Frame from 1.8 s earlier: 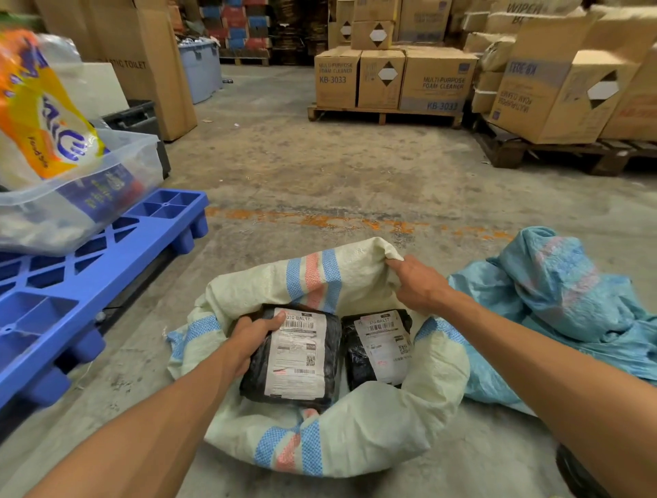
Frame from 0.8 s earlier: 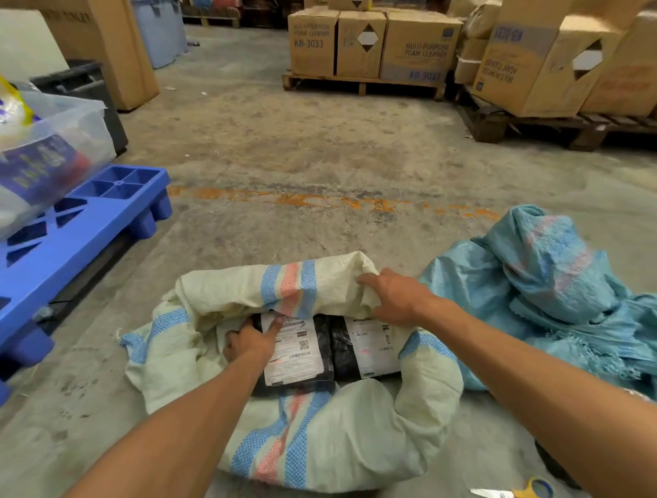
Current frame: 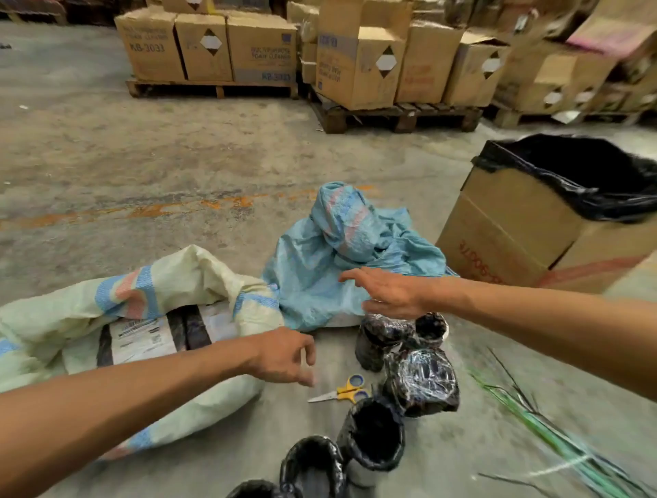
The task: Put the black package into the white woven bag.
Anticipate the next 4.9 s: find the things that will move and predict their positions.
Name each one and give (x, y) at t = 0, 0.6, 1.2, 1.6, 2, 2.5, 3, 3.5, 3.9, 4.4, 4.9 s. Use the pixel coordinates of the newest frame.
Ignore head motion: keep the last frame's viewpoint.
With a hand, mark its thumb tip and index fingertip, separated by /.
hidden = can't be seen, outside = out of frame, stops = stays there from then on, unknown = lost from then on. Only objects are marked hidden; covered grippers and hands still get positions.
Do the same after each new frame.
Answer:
round black wrapped package: (386, 327) (386, 327) (390, 319) (373, 275) (235, 279) (92, 334) (107, 338) (179, 323) (204, 323) (233, 302) (234, 301)
short black wrapped cylinder: (430, 329) (430, 329) (432, 322) (440, 294) (308, 269) (133, 314) (171, 320) (225, 306) (245, 303) (259, 298) (253, 288)
left hand: (318, 378)/(312, 362) (385, 346)/(398, 292) (402, 341)/(404, 306) (389, 268)/(379, 269) (225, 252)/(231, 278) (69, 311)/(75, 338) (78, 314)/(86, 335) (154, 300)/(169, 318) (175, 306)/(166, 321) (205, 287)/(202, 312) (209, 290)/(201, 299)
right hand: (362, 302)/(346, 275) (438, 348)/(419, 308) (434, 340)/(440, 332) (441, 287)/(451, 287) (309, 247)/(311, 244) (124, 286)/(143, 291) (158, 296)/(166, 300) (193, 288)/(213, 277) (225, 285)/(228, 282) (238, 305)/(231, 276) (262, 296)/(250, 257)

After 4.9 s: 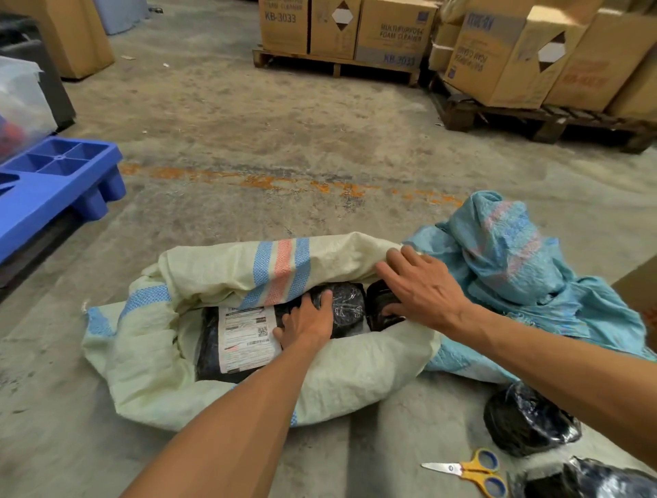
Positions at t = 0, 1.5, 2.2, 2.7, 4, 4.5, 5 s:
white woven bag with stripes: (262, 334) (267, 336) (272, 341) (272, 332) (303, 354) stops
round black wrapped package: (342, 306) (329, 312) (347, 313) stops
black cylinder with white label: outside outside outside outside outside outside (520, 433)
short black wrapped cylinder: (529, 419) (529, 419) (529, 419) (529, 419) (529, 419) (521, 421) (521, 378)
left hand: (325, 290)/(309, 295) (397, 318)/(367, 278) (406, 311)/(386, 280) (396, 307)/(392, 284) outside/(538, 492) outside/(530, 493) (487, 361)/(495, 362)
right hand: (387, 317)/(385, 266) (428, 291)/(425, 281) (424, 309)/(430, 296) (406, 272)/(424, 273) outside/(580, 435) (525, 435)/(549, 413) (545, 370)/(533, 355)

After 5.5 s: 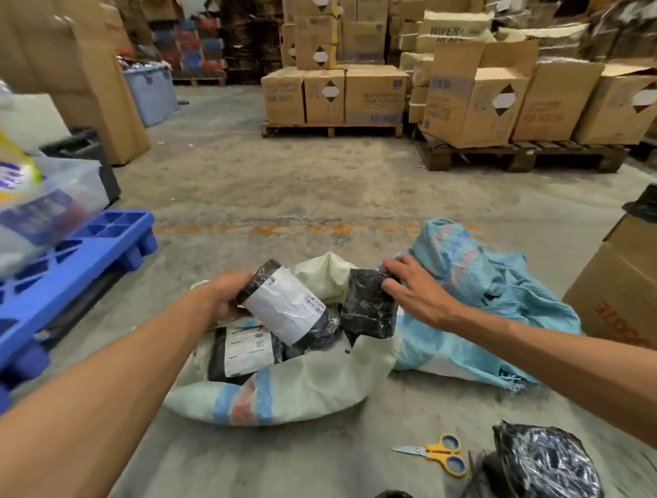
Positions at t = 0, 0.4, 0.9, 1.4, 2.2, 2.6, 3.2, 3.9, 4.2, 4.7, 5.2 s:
white woven bag with stripes: (282, 354) (282, 354) (282, 354) (282, 354) (286, 343) (269, 331) (256, 326) (256, 332) (254, 337) (254, 331) (256, 331)
black cylinder with white label: (282, 303) (229, 301) (219, 324) (230, 335) (230, 319) (201, 330) (185, 340) (188, 350) stops
short black wrapped cylinder: (370, 303) (295, 302) (290, 329) (283, 331) (289, 324) (289, 324) (289, 324) (289, 324) (284, 322) (159, 321) (139, 343)
left hand: (266, 286)/(268, 289) (207, 284)/(207, 284) (192, 305)/(197, 305) (219, 305)/(209, 309) (190, 335)/(173, 328) (162, 316)/(159, 306) (137, 318)/(150, 293) (145, 320)/(138, 299) (138, 329)/(138, 312) (131, 322)/(128, 290) (111, 331)/(121, 295)
right hand: (381, 280)/(387, 288) (301, 278)/(311, 287) (273, 309)/(272, 313) (276, 303)/(272, 304) (211, 317)/(248, 283) (180, 331)/(217, 290) (163, 343)/(211, 311) (210, 319)/(216, 324) (260, 329)/(272, 303) (138, 325)/(173, 293) (123, 357)/(154, 321)

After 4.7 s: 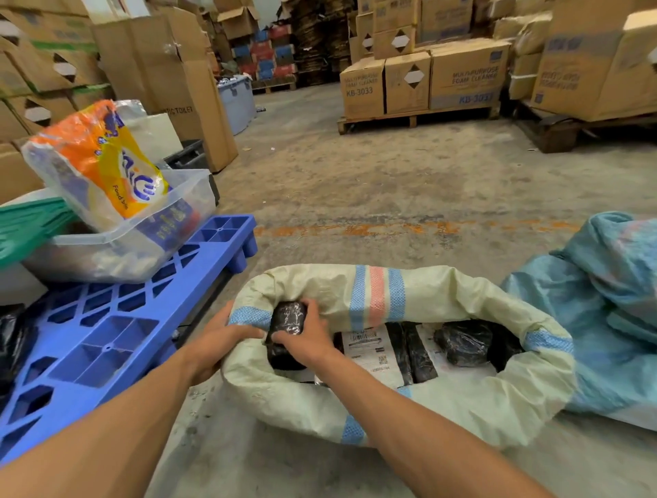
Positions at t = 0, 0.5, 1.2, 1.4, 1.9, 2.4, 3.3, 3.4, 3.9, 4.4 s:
white woven bag with stripes: (398, 354) (399, 353) (399, 359) (398, 358) (397, 364) (385, 374) stops
short black wrapped cylinder: (287, 333) (263, 351) (270, 361) (269, 360) (279, 369) stops
black cylinder with white label: hidden hidden hidden hidden hidden outside outside outside (387, 363) (385, 343)
short black wrapped cylinder: hidden hidden hidden hidden hidden outside outside outside (460, 342) (435, 339)
left hand: (265, 334)/(258, 299) (247, 343)/(253, 304) (243, 349)/(249, 310) (241, 348)/(246, 309) (277, 349)/(247, 296) (445, 386)/(424, 376) outside (425, 460)/(446, 480) (351, 342)/(360, 350) (356, 289)/(351, 303)
right hand: (270, 336)/(296, 302) (250, 366)/(273, 327) (260, 373)/(253, 356) (263, 377)/(253, 356) (297, 365)/(289, 346) (490, 355)/(472, 340) outside outside (464, 340)/(464, 308) (425, 329)/(437, 298)

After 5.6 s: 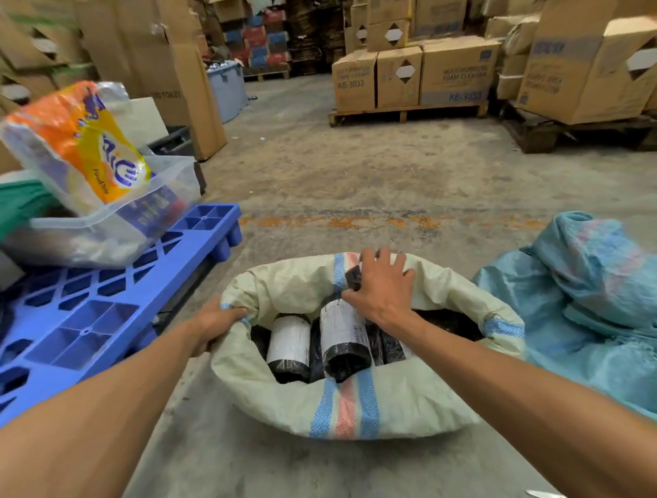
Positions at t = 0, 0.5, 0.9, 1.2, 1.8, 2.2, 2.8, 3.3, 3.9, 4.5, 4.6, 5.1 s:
white woven bag with stripes: (364, 347) (371, 338) (384, 341) (367, 343) (349, 342) (344, 344) (375, 344) (378, 349) (373, 353) (370, 350) (368, 352) (369, 342)
black cylinder with white label: (345, 338) (345, 338) (345, 338) (345, 338) (345, 338) (345, 338) (345, 338) (345, 338) (345, 338) (340, 333) (338, 337) (257, 318)
short black wrapped cylinder: (359, 282) (273, 332) (240, 332) (226, 330) (247, 351) (220, 342) (267, 353) (261, 340) stops
left hand: (249, 310)/(236, 303) (235, 305)/(225, 292) (219, 320)/(220, 295) (211, 318)/(219, 293) (205, 328)/(217, 297) (196, 335)/(212, 299) (236, 303)/(227, 293) (243, 316)/(233, 295) (247, 323)/(239, 300) (235, 307)/(223, 297) (237, 307)/(221, 293) (234, 290)/(230, 276)
right hand: (346, 290)/(365, 259) (245, 316)/(263, 302) (227, 312)/(236, 310) (224, 312)/(229, 314) (198, 344)/(213, 318) (203, 357)/(220, 321) (242, 362)/(231, 335) (254, 367)/(246, 342) (276, 362)/(275, 330) (326, 346)/(354, 295) (322, 348)/(353, 299) (235, 324)/(286, 305)

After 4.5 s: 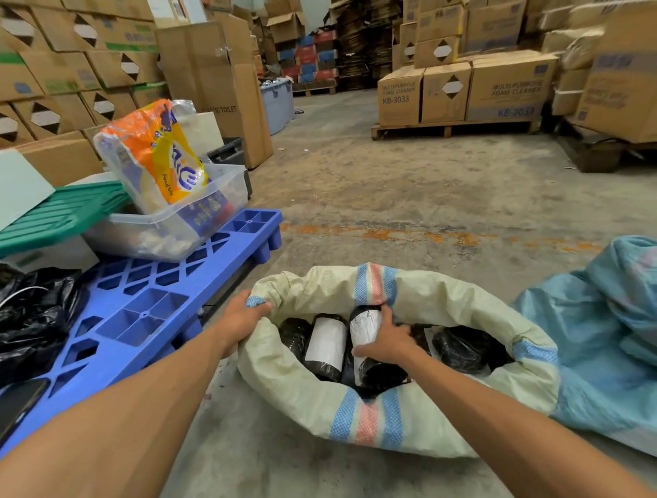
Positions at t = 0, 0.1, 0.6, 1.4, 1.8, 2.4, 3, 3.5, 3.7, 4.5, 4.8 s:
white woven bag with stripes: (398, 359) (397, 361) (397, 353) (406, 363) (395, 362) (429, 362) stops
black cylinder with white label: (370, 339) (368, 342) (293, 315) (281, 313) hidden hidden hidden hidden hidden hidden hidden
squarish black wrapped package: hidden hidden hidden hidden hidden outside outside outside outside (451, 295) (387, 326)
short black wrapped cylinder: hidden hidden hidden hidden hidden outside outside outside outside (393, 340) (328, 331)
left hand: (274, 304)/(264, 293) (276, 304)/(263, 290) (275, 287)/(272, 275) (276, 291)/(274, 274) (294, 305)/(269, 279) (500, 335)/(501, 332) outside outside outside (396, 345)/(379, 316) (337, 332)/(294, 299)
right hand: (355, 350)/(386, 303) (352, 351)/(385, 307) (273, 320)/(320, 308) (267, 316)/(286, 297) (310, 308)/(308, 307) (511, 270)/(511, 254) outside outside outside (423, 293)/(428, 270) (362, 332)/(370, 310)

